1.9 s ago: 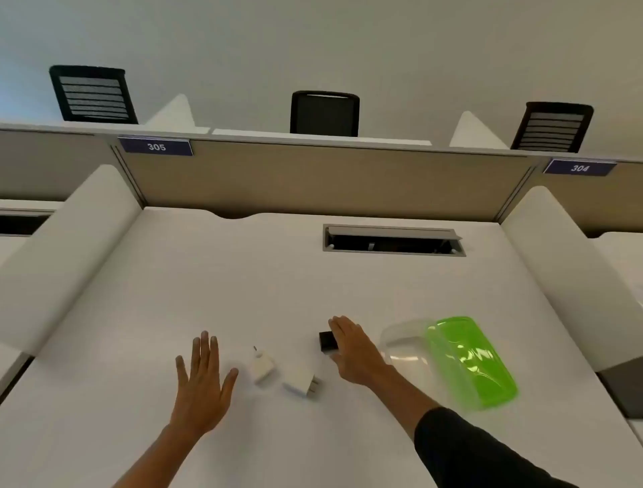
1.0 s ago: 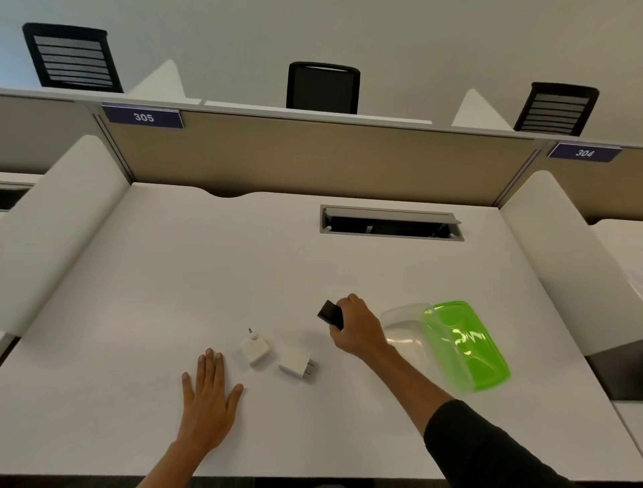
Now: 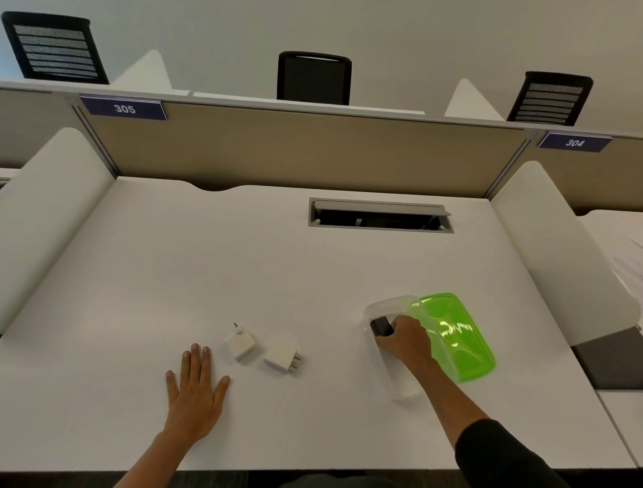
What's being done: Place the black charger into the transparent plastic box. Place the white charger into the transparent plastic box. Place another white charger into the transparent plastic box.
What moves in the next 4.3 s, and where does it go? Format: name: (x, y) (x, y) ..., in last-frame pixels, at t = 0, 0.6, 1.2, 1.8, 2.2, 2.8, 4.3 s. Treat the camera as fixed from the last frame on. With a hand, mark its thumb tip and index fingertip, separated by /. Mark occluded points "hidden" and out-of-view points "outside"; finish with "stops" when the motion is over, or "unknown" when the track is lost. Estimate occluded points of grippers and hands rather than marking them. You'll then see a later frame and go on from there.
white charger: (281, 357) (281, 357) (276, 359) (328, 321) (405, 320) (400, 322) (402, 325)
right hand: (378, 340)/(393, 339) (382, 317)/(394, 317) (272, 371)/(287, 346) (320, 329)/(339, 324) (394, 326)/(414, 328) (395, 326)/(410, 328) (229, 354)/(248, 332)

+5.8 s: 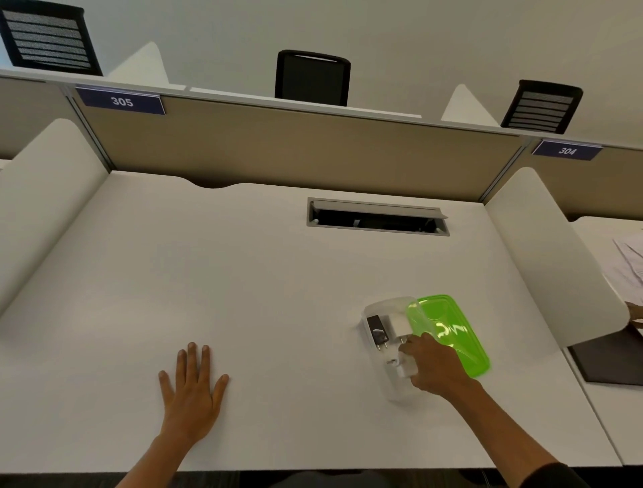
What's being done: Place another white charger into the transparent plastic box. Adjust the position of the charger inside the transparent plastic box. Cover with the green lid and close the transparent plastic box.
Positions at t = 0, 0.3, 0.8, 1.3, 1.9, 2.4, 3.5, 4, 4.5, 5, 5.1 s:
black charger: (377, 330) (377, 330) (377, 330) (377, 330) (377, 330) (336, 337) (303, 345) stops
white charger: (399, 325) (399, 325) (399, 325) (399, 325) (399, 325) (350, 318) (309, 317) stops
white charger: (407, 366) (401, 372) (402, 371) (403, 372) (403, 372) (379, 353) (351, 337) stops
transparent plastic box: (404, 348) (404, 348) (404, 348) (404, 348) (407, 348) (364, 340) (329, 334) (330, 334) (331, 334) (337, 341) (337, 341)
green plastic lid: (449, 335) (449, 335) (449, 335) (449, 335) (449, 335) (449, 335) (449, 335) (448, 337) (447, 326) (397, 265) (377, 268)
left hand: (222, 376)/(199, 350) (222, 375)/(199, 350) (222, 375)/(198, 350) (318, 343)/(305, 322) (372, 327)/(363, 308) (331, 336)/(315, 325) (290, 347)/(273, 340) (289, 339)/(273, 331) (285, 335)/(272, 328) (304, 314)/(294, 297) (311, 310)/(300, 287)
right hand: (410, 379)/(399, 351) (407, 380)/(394, 353) (403, 382)/(395, 344) (431, 363)/(440, 344) (449, 373)/(444, 364) (414, 335)/(408, 324) (388, 322)/(390, 306) (440, 395)/(446, 375) (451, 369)/(455, 362) (432, 280)/(441, 278) (425, 270)/(433, 265)

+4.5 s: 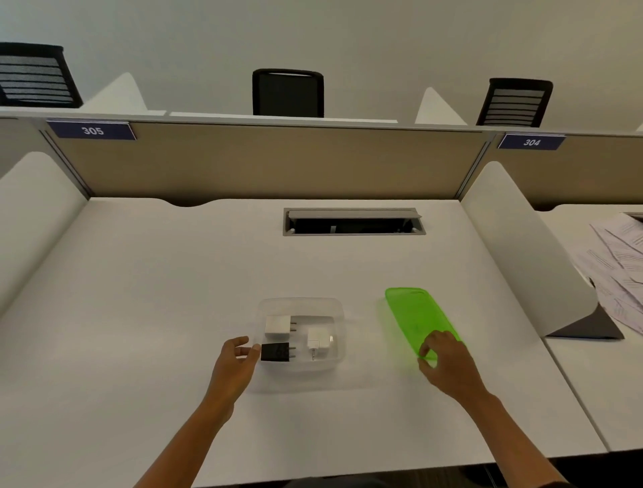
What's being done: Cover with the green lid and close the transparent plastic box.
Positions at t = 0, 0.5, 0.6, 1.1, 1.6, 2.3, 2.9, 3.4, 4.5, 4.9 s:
green plastic lid: (423, 323) (361, 267) (341, 270) (309, 305) (301, 326) (302, 328) stops
left hand: (256, 344)/(245, 338) (269, 322)/(260, 306) (276, 317)/(265, 295) (264, 331)/(259, 308) (260, 346)/(255, 327) (263, 354)/(254, 335) (263, 358)/(256, 340) (259, 300)/(265, 306) (263, 348)/(257, 350) (263, 350)/(256, 350)
right hand: (425, 366)/(428, 359) (389, 278)/(397, 275) (380, 268)/(388, 263) (350, 283)/(354, 277) (331, 310)/(336, 306) (329, 314)/(333, 309) (329, 315)/(334, 309) (330, 318)/(334, 310) (331, 354)/(346, 352) (333, 355)/(349, 352)

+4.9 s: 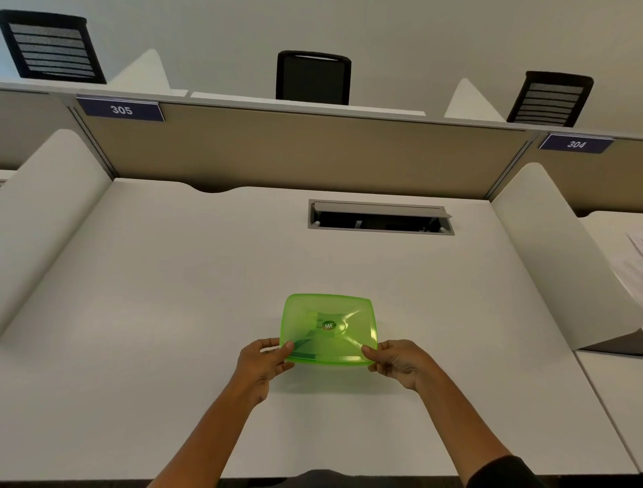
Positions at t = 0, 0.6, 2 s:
black charger: (302, 354) (302, 354) (310, 249)
transparent plastic box: (329, 346) (329, 347) (330, 244)
green plastic lid: (329, 329) (328, 329) (330, 234)
left hand: (292, 347)/(283, 345) (290, 350)/(282, 348) (298, 253)/(298, 250)
right hand: (362, 356)/(378, 355) (363, 355)/(380, 352) (364, 258)/(368, 251)

